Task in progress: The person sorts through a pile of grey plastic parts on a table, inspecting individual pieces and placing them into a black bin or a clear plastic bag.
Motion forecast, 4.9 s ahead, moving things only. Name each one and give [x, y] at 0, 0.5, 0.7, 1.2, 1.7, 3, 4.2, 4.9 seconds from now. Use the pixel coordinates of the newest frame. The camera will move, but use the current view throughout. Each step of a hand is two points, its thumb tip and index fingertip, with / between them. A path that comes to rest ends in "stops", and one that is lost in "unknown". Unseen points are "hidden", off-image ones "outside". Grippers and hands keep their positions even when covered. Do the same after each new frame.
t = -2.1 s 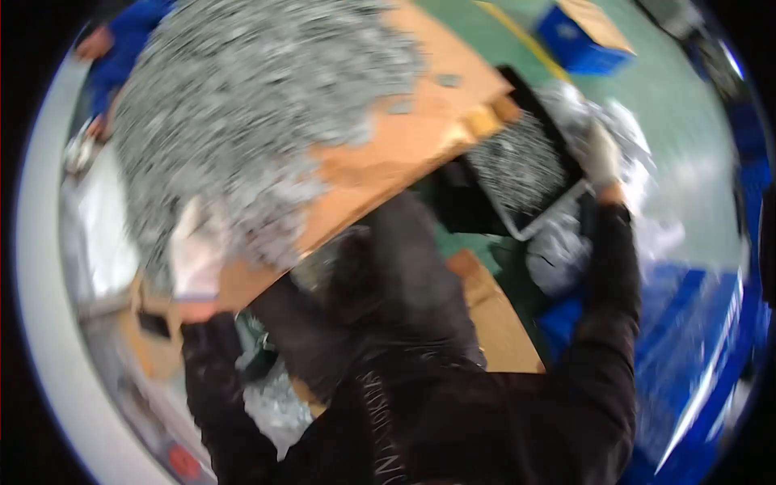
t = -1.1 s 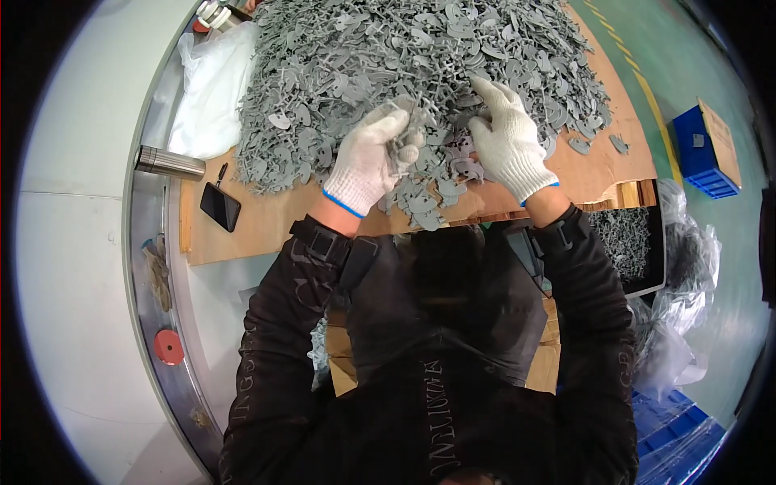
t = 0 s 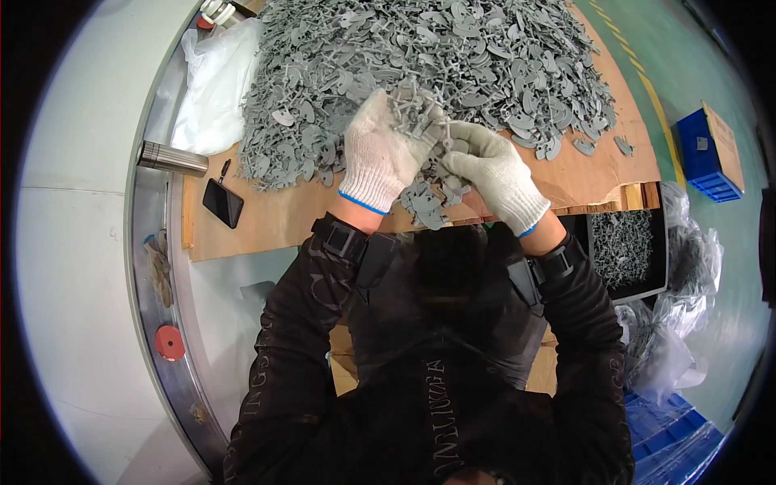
handful of thin grey plastic sprues: [415, 113] [434, 115] [475, 124] [601, 214] [604, 251] hidden hidden hidden
bunch of flat grey plastic parts: [427, 200] [427, 200] [427, 200] [427, 200] [427, 200] [427, 200] [431, 196] [443, 191]
left hand: [379, 92]/[411, 89] [395, 89]/[425, 81] [442, 99]/[473, 90] [597, 219]/[623, 188] [605, 235]/[633, 215] [419, 194]/[405, 155] [410, 188]/[401, 155] [416, 176]/[413, 157]
right hand: [449, 159]/[438, 133] [477, 134]/[455, 121] [522, 123]/[489, 119] [627, 197]/[602, 178] [635, 240]/[617, 228] [483, 176]/[487, 146] [496, 170]/[485, 150] [488, 161]/[470, 153]

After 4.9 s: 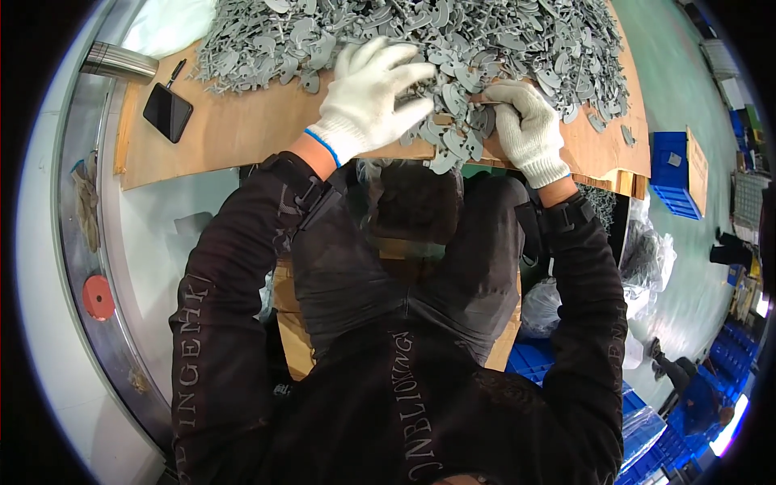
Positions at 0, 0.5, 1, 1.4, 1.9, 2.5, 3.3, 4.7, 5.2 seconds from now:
bunch of flat grey plastic parts: [456, 121] [454, 118] [444, 117] [436, 116] [436, 116] [436, 116] [421, 132] [427, 127] [424, 115]
left hand: [421, 100]/[422, 77] [414, 96]/[425, 83] [395, 99]/[402, 85] [392, 96]/[390, 79] [385, 89]/[398, 72] [382, 106]/[394, 95] [385, 122]/[398, 102] [376, 99]/[391, 85] [371, 96]/[388, 90]
right hand: [505, 104]/[489, 90] [516, 94]/[512, 69] [493, 121]/[509, 83] [506, 117]/[512, 86] [513, 108]/[512, 87] [514, 124]/[503, 101] [458, 125]/[464, 110] [485, 155]/[466, 145] [506, 102]/[495, 79]

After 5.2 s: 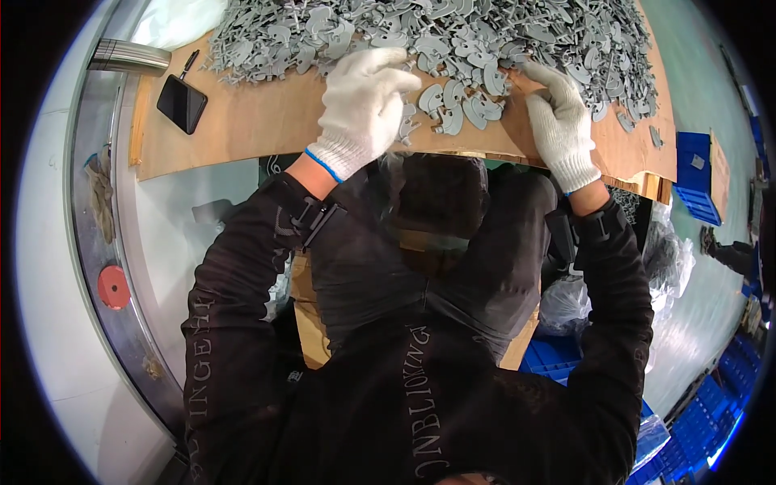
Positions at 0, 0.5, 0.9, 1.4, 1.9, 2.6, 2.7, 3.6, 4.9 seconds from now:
left hand: [394, 86]/[412, 80] [369, 70]/[388, 53] [368, 73]/[390, 54] [392, 80]/[415, 60] [412, 73]/[437, 57] [398, 69]/[416, 46] [396, 73]/[417, 52] [424, 85]/[446, 73] [438, 83]/[461, 72]
right hand: [534, 96]/[523, 72] [525, 101]/[507, 74] [515, 114]/[489, 97] [529, 99]/[504, 63] [528, 106]/[500, 80] [531, 107]/[513, 91] [530, 106]/[513, 90] [521, 103]/[496, 64] [529, 92]/[520, 51]

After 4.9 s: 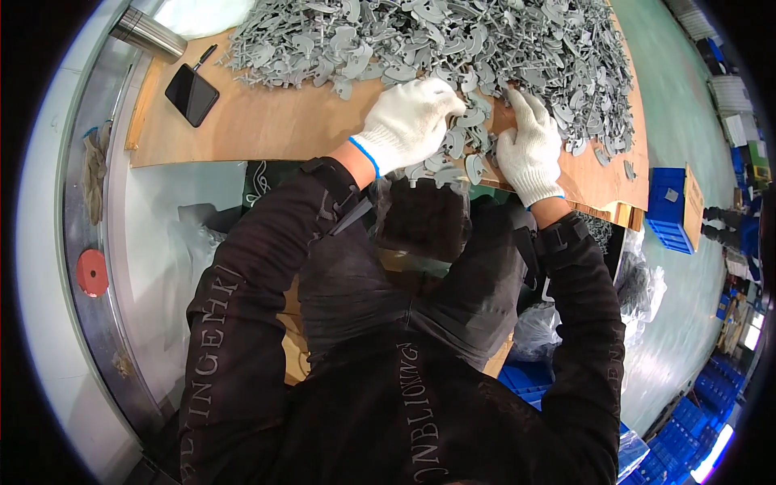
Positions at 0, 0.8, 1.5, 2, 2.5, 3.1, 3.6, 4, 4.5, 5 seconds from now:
bunch of flat grey plastic parts: [461, 143] [469, 137] [461, 148] [462, 136] [457, 158] hidden hidden hidden hidden hidden
left hand: [440, 112]/[461, 105] [440, 110]/[462, 102] [422, 144]/[443, 126] [438, 119]/[458, 98] [441, 142]/[453, 127] [439, 179]/[431, 173] unknown
right hand: [518, 127]/[515, 90] [519, 129]/[506, 106] [506, 150]/[490, 135] [505, 135]/[496, 102] [490, 153]/[475, 128] [487, 172]/[484, 157] [501, 120]/[503, 119] [506, 111]/[510, 115] [497, 129]/[502, 131] [498, 124]/[504, 118]

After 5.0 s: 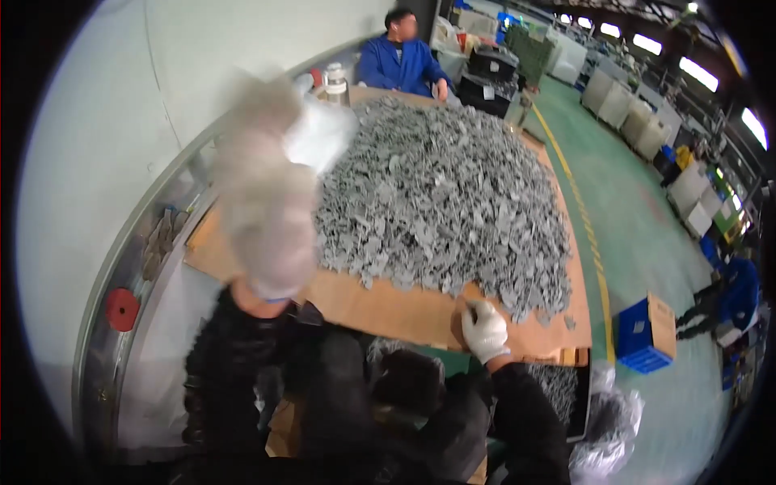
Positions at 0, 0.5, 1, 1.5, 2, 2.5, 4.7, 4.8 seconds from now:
left hand: [336, 188]/[318, 144] [354, 229]/[301, 164] [145, 179]/[100, 136] [225, 177]/[215, 115] [382, 245]/[367, 214] [385, 245]/[371, 215] [425, 300]/[432, 280] [423, 299]/[430, 278]
right hand: [463, 309]/[467, 304] [470, 305]/[472, 301] [470, 319]/[474, 313] [467, 306]/[468, 303] [461, 316]/[466, 304] [422, 291]/[435, 267] [435, 306]/[445, 282] [433, 304]/[442, 280]

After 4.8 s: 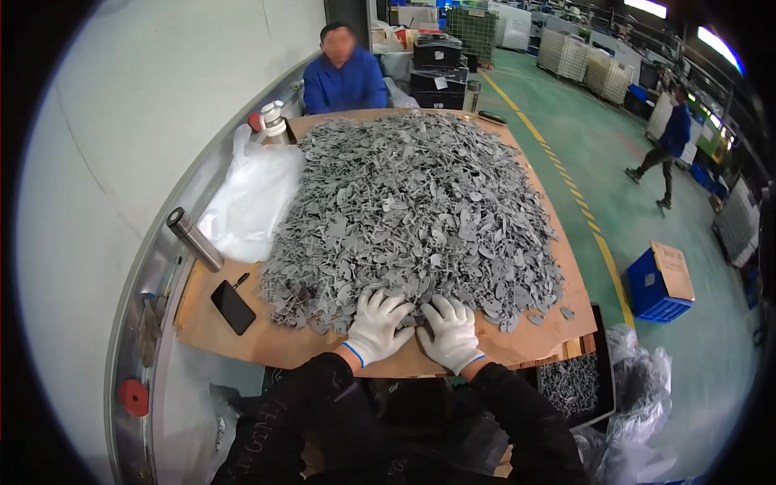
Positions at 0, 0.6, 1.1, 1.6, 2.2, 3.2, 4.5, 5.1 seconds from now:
right hand: [421, 331]/[425, 304] [425, 333]/[429, 306] [430, 327]/[433, 301] [424, 337]/[428, 318] [427, 327]/[433, 301] [427, 328]/[430, 307] [429, 323]/[427, 304] [434, 316]/[433, 298]

